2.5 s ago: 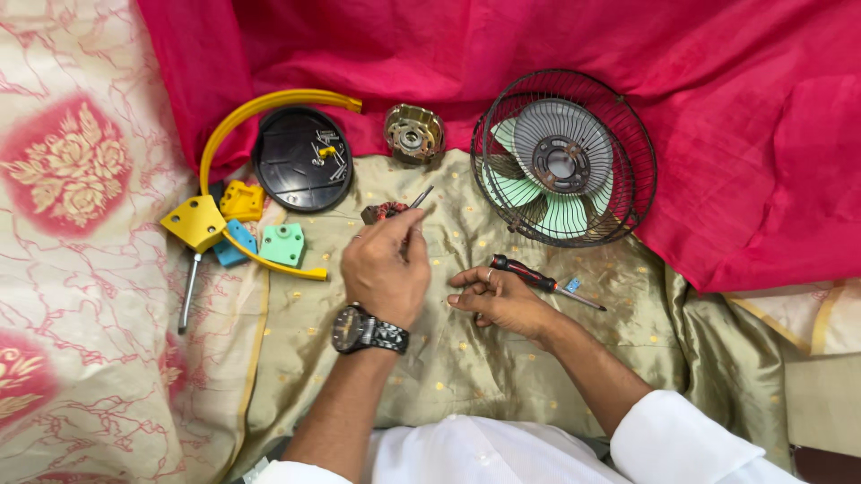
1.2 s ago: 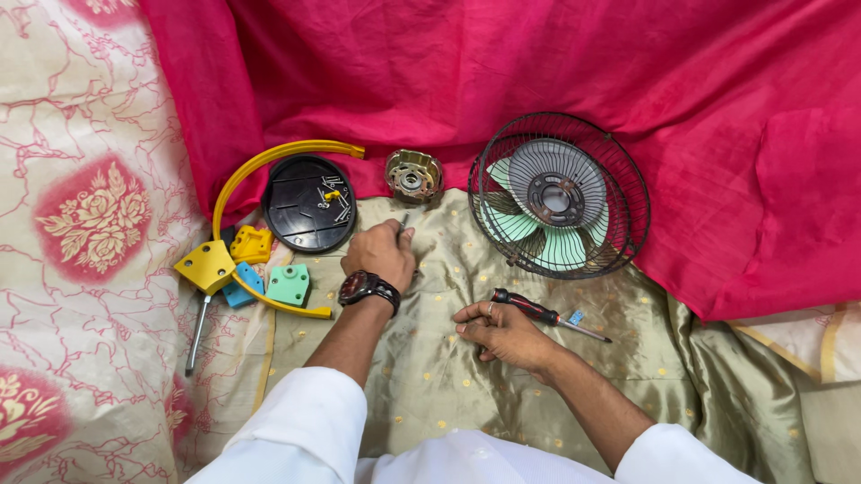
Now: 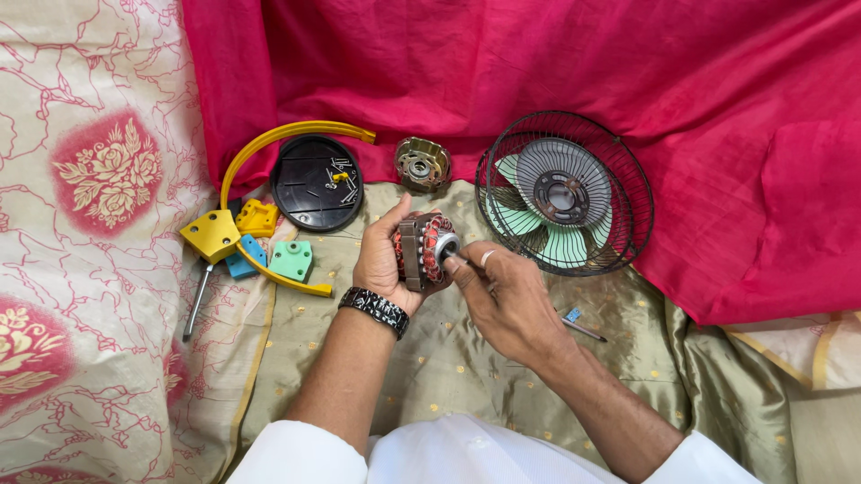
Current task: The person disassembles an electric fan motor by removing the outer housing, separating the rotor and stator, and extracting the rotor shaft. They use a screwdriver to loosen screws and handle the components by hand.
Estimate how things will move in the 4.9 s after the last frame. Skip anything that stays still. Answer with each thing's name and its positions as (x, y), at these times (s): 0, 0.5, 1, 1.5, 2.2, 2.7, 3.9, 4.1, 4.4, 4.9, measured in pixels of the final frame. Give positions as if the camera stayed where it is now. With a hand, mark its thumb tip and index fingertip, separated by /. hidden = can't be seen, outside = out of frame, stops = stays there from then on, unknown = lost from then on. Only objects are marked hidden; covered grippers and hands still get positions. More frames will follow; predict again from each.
stator with red coil windings: (421, 251) (433, 248) (467, 240) (455, 226) (445, 240) (446, 229) (444, 232) (434, 243) (409, 241) (401, 236)
silver rotor with steel shaft: (445, 247) (453, 246) (460, 242) (458, 232) (455, 242) (444, 228) (449, 234) (445, 253) (462, 249) (494, 243)
left hand: (403, 194)/(429, 209) (422, 189)/(436, 210) (490, 255)/(453, 197) (493, 242)/(448, 209) (454, 219)/(448, 224) (465, 212)/(448, 208) (466, 226)/(452, 228) (462, 239)/(442, 236) (436, 227)/(424, 235) (404, 210)/(412, 218)
right hand: (452, 261)/(461, 269) (463, 248)/(456, 263) (470, 270)/(459, 263) (478, 265)/(464, 268) (475, 263)/(471, 251) (473, 257)/(468, 252) (473, 249)/(465, 245) (469, 259)/(462, 268) (484, 244)/(467, 256) (515, 236)/(485, 236)

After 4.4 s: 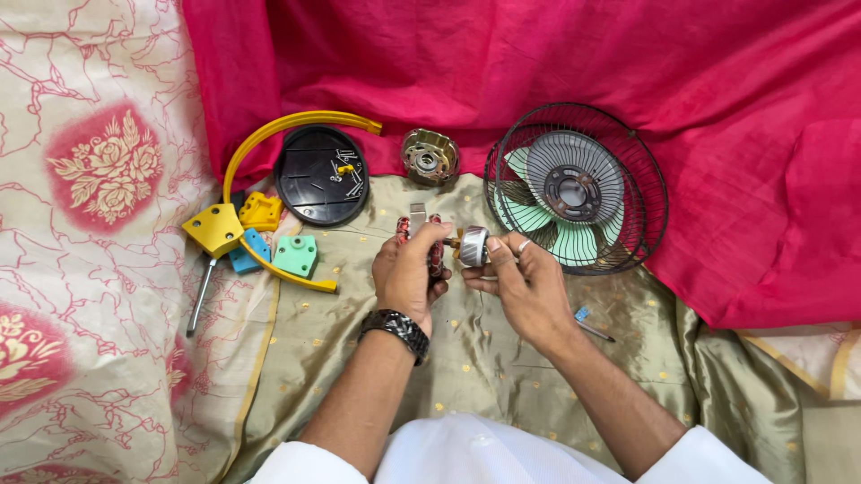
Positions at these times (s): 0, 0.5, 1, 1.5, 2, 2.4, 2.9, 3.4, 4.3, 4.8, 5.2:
stator with red coil windings: (420, 239) (413, 235) (406, 233) (398, 230) (419, 197) (422, 199) (417, 200) (406, 209) stops
silver rotor with steel shaft: (472, 247) (505, 242) (522, 232) (516, 236) (518, 259) (518, 263) (511, 269) (485, 285) (495, 238) (483, 252) (457, 232)
small brown star-shaped spacer: (453, 242) (486, 238) (510, 220) (517, 221) (522, 244) (524, 249) (516, 255) (487, 270) (494, 221) (486, 239) (467, 227)
left hand: (447, 225)/(434, 233) (415, 207)/(422, 216) (376, 202)/(408, 213) (428, 243)/(364, 215) (436, 221)/(394, 182) (439, 223)/(393, 191) (439, 222)/(379, 188) (461, 271)/(455, 257) (426, 221)/(440, 218) (503, 268)/(482, 224) (476, 256)/(458, 202)
right hand: (495, 243)/(477, 255) (527, 236)/(496, 235) (540, 237)/(513, 233) (519, 256)/(504, 265) (514, 278)/(495, 284) (511, 283)/(493, 289) (506, 291)/(489, 296) (480, 307)/(466, 313) (489, 265)/(487, 282) (485, 278)/(479, 268) (499, 274)/(496, 217)

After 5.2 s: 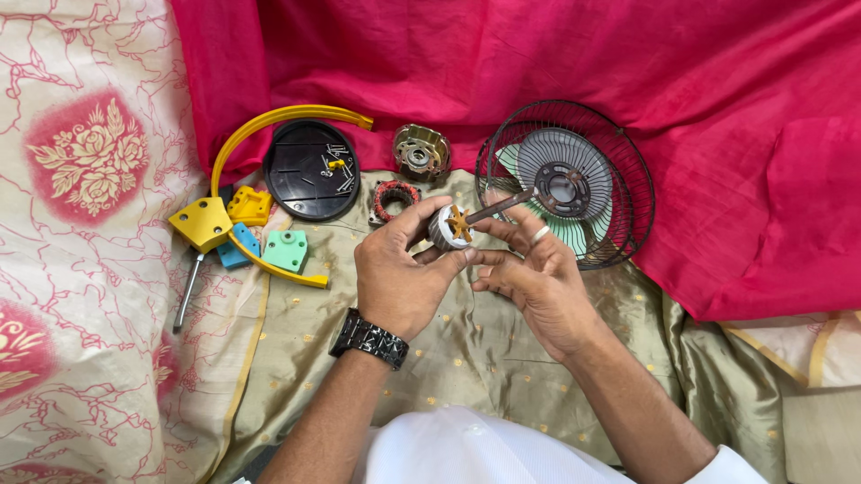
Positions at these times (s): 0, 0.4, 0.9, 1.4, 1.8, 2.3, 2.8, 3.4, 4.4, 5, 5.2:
silver rotor with steel shaft: (449, 229) (456, 231) (462, 238) (472, 244) (470, 244) (475, 246) (501, 237) (489, 251) (498, 270) (493, 270) (491, 269)
small brown star-shaped spacer: (459, 223) (464, 227) (470, 234) (482, 240) (481, 238) (488, 242) (514, 231) (501, 246) (516, 275) stops
left hand: (468, 252)/(450, 199) (478, 254)/(456, 204) (484, 264)/(466, 212) (492, 271)/(474, 218) (489, 272)/(471, 219) (497, 274)/(479, 221) (521, 264)/(502, 214) (512, 277)/(492, 228) (494, 247)/(499, 272) (492, 248)/(497, 271) (487, 245)/(493, 273)
right hand: (491, 270)/(487, 213) (493, 273)/(493, 246) (520, 272)/(513, 239) (509, 274)/(513, 245) (508, 274)/(504, 254) (522, 278)/(523, 228) (550, 265)/(550, 207) (538, 266)/(533, 246) (531, 286)/(527, 252) (516, 285)/(511, 262) (517, 279)/(517, 257)

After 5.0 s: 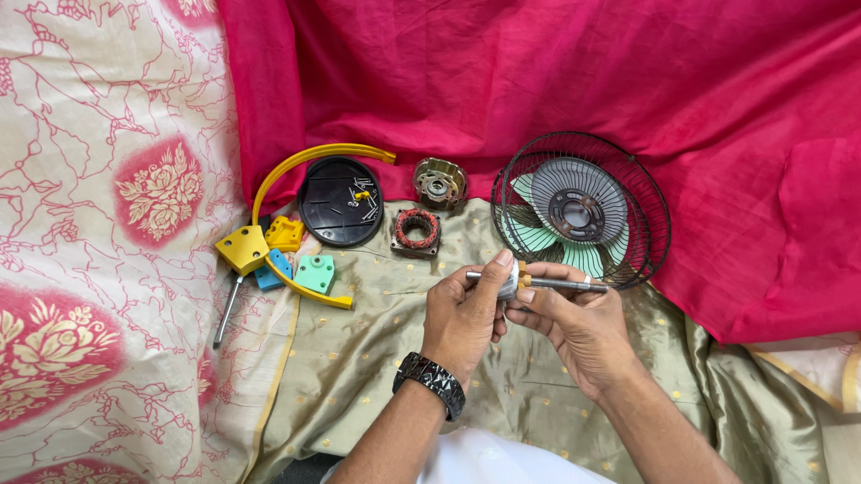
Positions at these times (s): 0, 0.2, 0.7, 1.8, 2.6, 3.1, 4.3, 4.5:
silver rotor with steel shaft: (507, 278) (505, 277) (446, 269) (363, 288) (458, 276) (492, 243) (517, 231) (500, 222)
small brown star-shaped spacer: (523, 280) (522, 275) (568, 235) hidden (354, 214) stops
left hand: (505, 256)/(511, 280) (500, 254)/(507, 282) (432, 244)/(451, 280) (335, 273)/(378, 287) (458, 254)/(458, 282) (490, 242)/(501, 238) (553, 259)/(529, 195) (524, 241)/(507, 200)
right hand: (529, 292)/(524, 272) (529, 287)/(530, 267) (578, 247)/(583, 223) (397, 242)/(396, 203) (501, 279)/(490, 277) (505, 289)/(491, 289) (517, 273)/(504, 262) (514, 267)/(501, 272)

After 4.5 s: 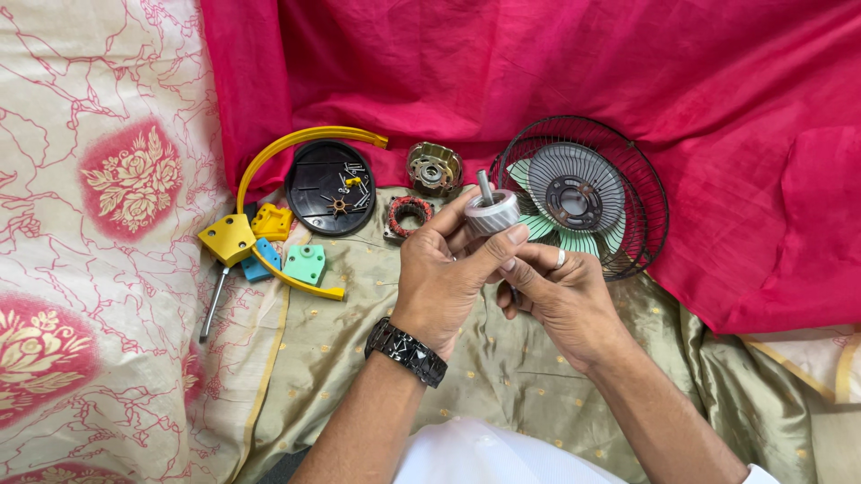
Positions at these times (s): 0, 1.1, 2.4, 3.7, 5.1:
silver rotor with steel shaft: (492, 214) (478, 214) (471, 246) (471, 252) (481, 245)
left hand: (517, 236)/(500, 191) (469, 213)/(469, 197) (482, 237)/(477, 220) (477, 234)/(482, 227) (478, 229)/(484, 223)
right hand: (507, 261)/(493, 265) (500, 272)/(485, 262) (492, 278)/(472, 302) (487, 314)/(468, 299) (487, 295)/(470, 296)

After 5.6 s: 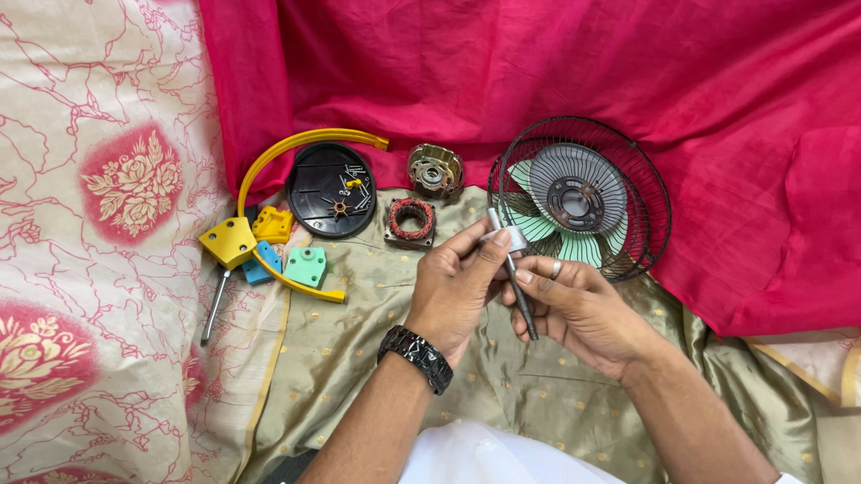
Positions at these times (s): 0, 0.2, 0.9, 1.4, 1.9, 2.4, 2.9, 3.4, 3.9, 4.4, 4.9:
stator with red coil windings: (410, 222) (410, 222) (410, 222) (410, 222) (410, 222) (410, 222) (417, 216) (455, 192) (457, 192) (462, 206) (479, 217)
silver rotor with steel shaft: (503, 242) (525, 238) (544, 227) (572, 223) (542, 247) (518, 256) (536, 255) (542, 249) (542, 249) (526, 252) (517, 249)
left hand: (505, 237)/(513, 221) (525, 237)/(522, 215) (539, 235)/(523, 219) (432, 228)/(437, 248) (436, 255)/(442, 272) (436, 266)/(422, 232) (426, 248)/(412, 231) (444, 213)/(458, 215) (458, 210)/(468, 216) (469, 225)/(473, 231) (477, 238)/(461, 217)
right hand: (527, 275)/(506, 277) (540, 272)/(525, 274) (562, 256)/(549, 255) (600, 247)/(572, 257) (567, 259)/(549, 276) (542, 270)/(530, 295) (557, 268)/(550, 293) (556, 264)/(546, 286) (558, 261)/(549, 287) (548, 266)/(524, 281) (544, 259)/(523, 282)

